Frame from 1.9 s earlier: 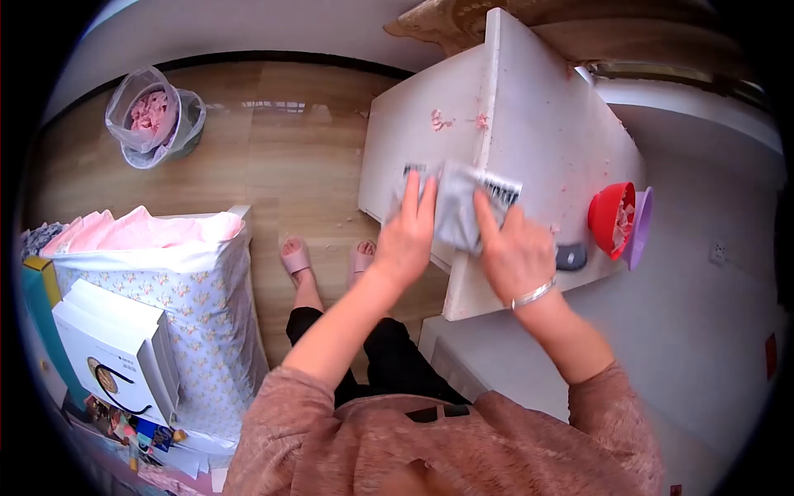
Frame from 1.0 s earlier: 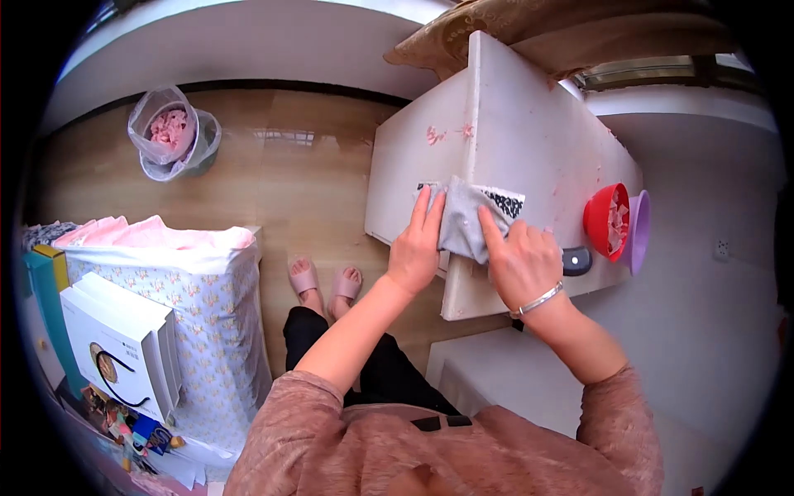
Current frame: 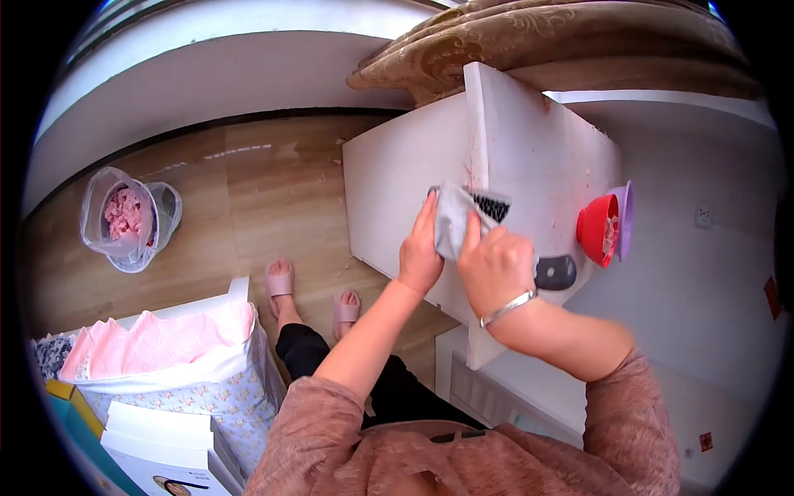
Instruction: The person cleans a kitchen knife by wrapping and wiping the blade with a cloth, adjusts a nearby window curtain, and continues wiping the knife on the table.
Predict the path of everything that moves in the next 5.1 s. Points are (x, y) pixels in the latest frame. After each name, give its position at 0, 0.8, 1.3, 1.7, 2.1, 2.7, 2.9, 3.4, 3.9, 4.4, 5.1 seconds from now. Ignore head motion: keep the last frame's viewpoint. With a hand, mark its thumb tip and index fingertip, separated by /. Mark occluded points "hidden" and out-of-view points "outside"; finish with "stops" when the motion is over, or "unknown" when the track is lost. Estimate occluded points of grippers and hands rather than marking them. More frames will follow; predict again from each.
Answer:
black-handled patterned cleaver: (489, 213) (479, 233) (479, 221) (494, 166) (488, 169) (472, 192) (478, 187) (486, 198) (492, 147) (513, 192) (529, 333)
gray cloth: (452, 221) (446, 238) (444, 229) (451, 177) (449, 180) (442, 203) (446, 194) (449, 210) (451, 163) (475, 206) (502, 351)
left hand: (439, 230)/(437, 197) (439, 247)/(432, 215) (428, 242)/(427, 208) (433, 196)/(432, 157) (434, 196)/(430, 158) (439, 213)/(427, 182) (435, 209)/(427, 175) (433, 228)/(431, 188) (428, 185)/(428, 140) (431, 214)/(446, 172) (469, 366)/(487, 343)
right hand: (485, 245)/(478, 213) (474, 267)/(466, 235) (476, 256)/(467, 224) (490, 203)/(478, 170) (479, 205)/(472, 174) (466, 223)/(463, 193) (474, 218)/(469, 185) (487, 231)/(476, 199) (493, 179)/(476, 149) (511, 234)/(500, 191) (531, 364)/(523, 342)

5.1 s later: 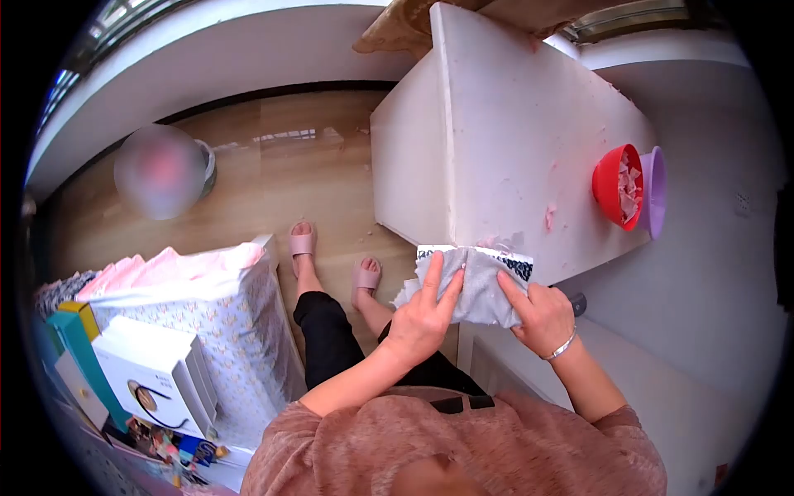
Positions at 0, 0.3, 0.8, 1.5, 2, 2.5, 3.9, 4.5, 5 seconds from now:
black-handled patterned cleaver: (512, 270) (500, 315) (474, 342) (469, 334) (460, 328) (456, 321) (452, 310) (451, 289) (476, 360)
gray cloth: (478, 288) (463, 330) (437, 345) (433, 337) (427, 332) (424, 323) (421, 311) (422, 298) (445, 362)
left hand: (438, 302)/(457, 272) (430, 334)/(442, 311) (417, 340)/(424, 318) (423, 326)/(424, 303) (427, 323)/(423, 299) (422, 318)/(421, 295) (421, 309)/(419, 285) (418, 295)/(413, 269) (434, 363)/(440, 338)
right hand: (519, 316)/(502, 278) (512, 349)/(488, 325) (467, 379)/(453, 351) (463, 371)/(447, 338) (446, 363)/(440, 335) (442, 358)/(437, 329) (438, 346)/(435, 321) (437, 324)/(434, 298) (465, 389)/(460, 367)

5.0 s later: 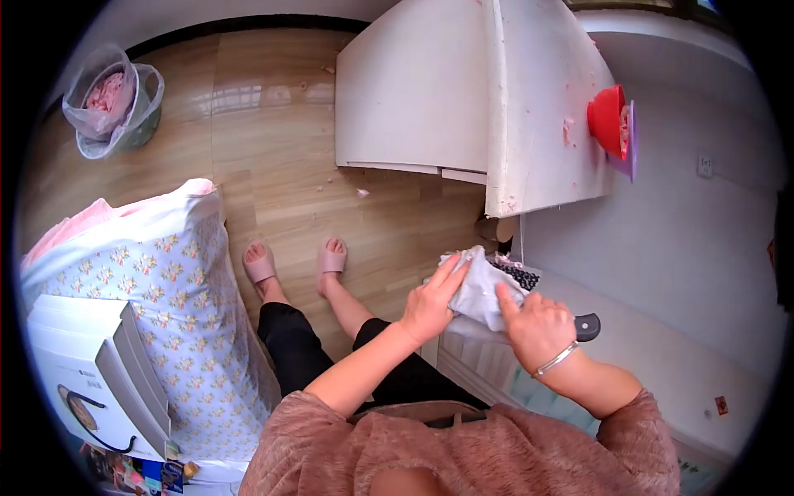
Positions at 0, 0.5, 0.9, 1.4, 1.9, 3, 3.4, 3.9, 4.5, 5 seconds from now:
black-handled patterned cleaver: (519, 280) (546, 228) (563, 191) (577, 153) (562, 185) (589, 177) (476, 249) (455, 273) (487, 220) (501, 211)
gray cloth: (479, 290) (550, 232) (578, 159) (550, 126) (547, 137) (590, 158) (474, 240) (444, 292) (477, 231) (499, 213)
left hand: (456, 299)/(463, 265) (489, 202)/(494, 223) (474, 205)/(482, 223) (481, 201)/(483, 213) (485, 208)/(484, 211) (488, 235)/(505, 219) (454, 274)/(483, 257) (416, 315)/(453, 291) (494, 243)/(509, 231) (512, 248)/(524, 240)
right hand: (518, 315)/(506, 289) (599, 289)/(612, 259) (604, 187)/(608, 171) (555, 156)/(570, 139) (566, 163)/(581, 145) (565, 185)/(587, 171) (441, 269)/(478, 255) (434, 301)/(460, 288) (436, 227)/(476, 222) (440, 214)/(481, 208)

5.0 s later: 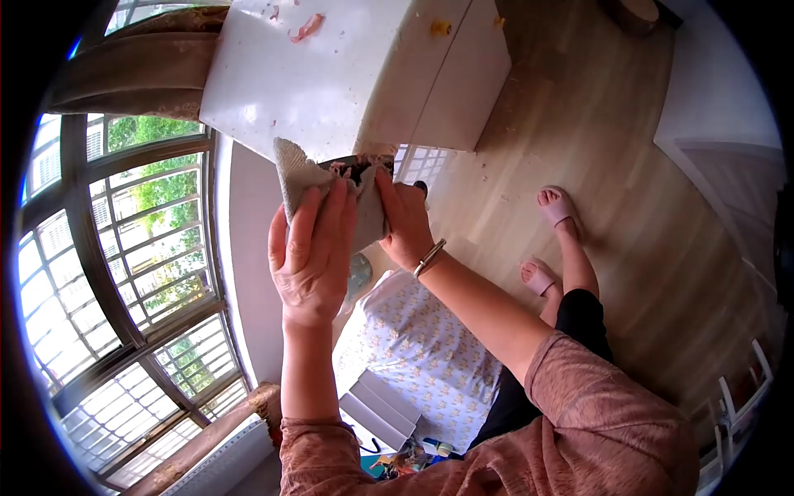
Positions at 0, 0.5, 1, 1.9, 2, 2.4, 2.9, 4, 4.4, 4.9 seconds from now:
black-handled patterned cleaver: (357, 170) (367, 156) (372, 129) (369, 142) (372, 121) (369, 141) (364, 135) (371, 145) (370, 147) (365, 140)
gray cloth: (335, 198) (340, 180) (347, 152) (346, 162) (349, 145) (350, 166) (342, 161) (347, 166) (348, 167) (344, 163)
left hand: (337, 228)/(343, 197) (349, 206)/(358, 170) (359, 192)/(369, 151) (364, 197)/(369, 159) (365, 186)/(371, 146) (366, 203)/(372, 166) (356, 189)/(361, 156) (370, 200)/(378, 168) (369, 202)/(378, 169) (364, 202)/(369, 169)
right hand: (373, 215)/(376, 171) (377, 207)/(384, 152) (383, 188)/(391, 138) (387, 196)/(389, 142) (392, 179)/(401, 125) (385, 199)/(393, 138) (388, 189)/(391, 136) (377, 200)/(391, 142) (382, 200)/(390, 141) (384, 195)/(395, 138)

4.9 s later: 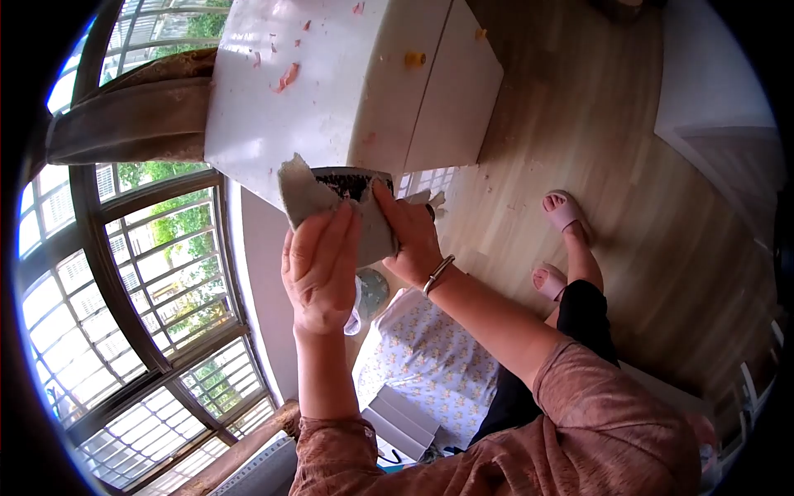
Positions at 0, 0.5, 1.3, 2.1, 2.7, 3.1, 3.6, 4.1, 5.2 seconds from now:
black-handled patterned cleaver: (350, 186) (350, 188) (359, 111) (381, 55) (384, 81) (384, 86) outside outside hidden
gray cloth: (333, 210) (332, 211) (336, 133) (371, 94) (370, 104) (372, 108) (391, 24) outside outside
left hand: (352, 247)/(352, 218) (354, 245)/(357, 219) (356, 172)/(360, 143) (348, 95)/(365, 52) (381, 119)/(388, 84) (386, 121)/(392, 87) (372, 17)/outside outside outside
right hand: (377, 231)/(378, 180) (375, 232)/(375, 181) (378, 175)/(391, 114) (388, 142)/(401, 73) (387, 151)/(402, 89) (394, 155)/(405, 95) (395, 79)/(420, 12) (411, 40)/outside (422, 29)/outside

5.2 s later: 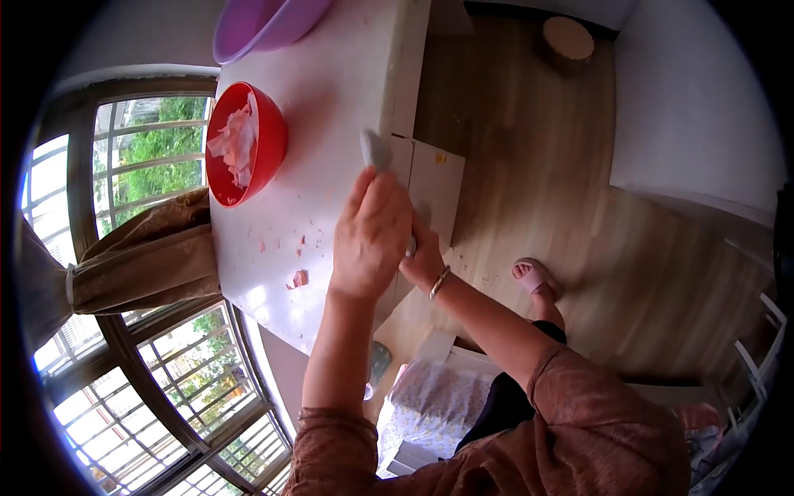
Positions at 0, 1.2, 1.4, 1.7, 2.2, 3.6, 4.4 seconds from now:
black-handled patterned cleaver: hidden (268, 235) (266, 237) (263, 237) (275, 228) (245, 240) (241, 248)
gray cloth: (377, 155) (282, 256) (280, 258) (279, 258) (290, 255) (255, 262) (251, 271)
brown patterned curtain: (144, 263) (144, 263) (144, 263) (151, 273) (152, 262) (152, 222) (163, 226)
left hand: (402, 218)/(405, 201) (256, 318)/(241, 305) (221, 299)/(213, 290) (201, 263)/(193, 252) (188, 251)/(178, 241) (214, 241)/(215, 229) (222, 291)/(225, 286)
right hand: (387, 235)/(406, 185) (310, 286)/(284, 244) (309, 286)/(278, 256) (310, 286)/(269, 261) (314, 283)/(274, 251) (268, 287)/(243, 259) (265, 291)/(238, 265)

